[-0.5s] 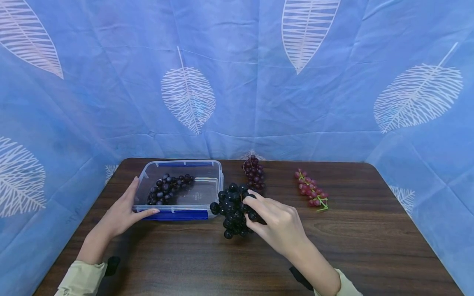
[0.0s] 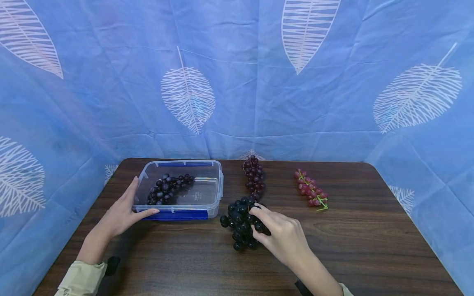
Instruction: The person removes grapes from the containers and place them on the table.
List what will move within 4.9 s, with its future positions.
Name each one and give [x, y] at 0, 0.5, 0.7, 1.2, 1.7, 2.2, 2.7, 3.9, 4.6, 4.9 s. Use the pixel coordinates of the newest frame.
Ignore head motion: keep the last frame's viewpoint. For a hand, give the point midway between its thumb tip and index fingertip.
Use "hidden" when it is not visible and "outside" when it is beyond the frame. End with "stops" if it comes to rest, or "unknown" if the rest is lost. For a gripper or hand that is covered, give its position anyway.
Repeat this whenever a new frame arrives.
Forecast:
large bunch of black grapes: [244, 222] [248, 226] [249, 228] [253, 233] [253, 239] [260, 242] stops
right hand: [258, 220] [263, 228] [265, 230] [270, 241] [264, 250] [263, 253] [261, 252] [204, 243] [180, 209] [170, 202]

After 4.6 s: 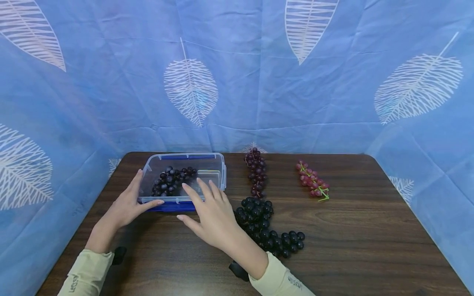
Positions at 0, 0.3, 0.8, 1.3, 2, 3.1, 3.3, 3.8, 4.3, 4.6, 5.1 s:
bunch of blue-purple grapes: [173, 180] [173, 180] [173, 180] [173, 180] [173, 180] [168, 185] [166, 184] [166, 180] [167, 173] [164, 174] [165, 182]
right hand: [186, 199] [175, 193] [170, 185] [170, 182] [166, 185] [166, 180] [165, 177] [166, 170] [167, 166] [166, 166] [168, 176]

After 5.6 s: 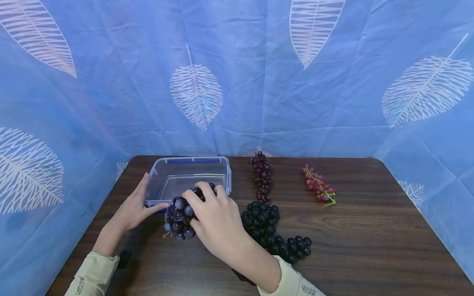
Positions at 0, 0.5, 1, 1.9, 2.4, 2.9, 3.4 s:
bunch of blue-purple grapes: [189, 213] [225, 235] [260, 243] [321, 229] [341, 233] [344, 235] hidden
right hand: [194, 206] [229, 228] [265, 238] [328, 226] [350, 230] [352, 230] unknown

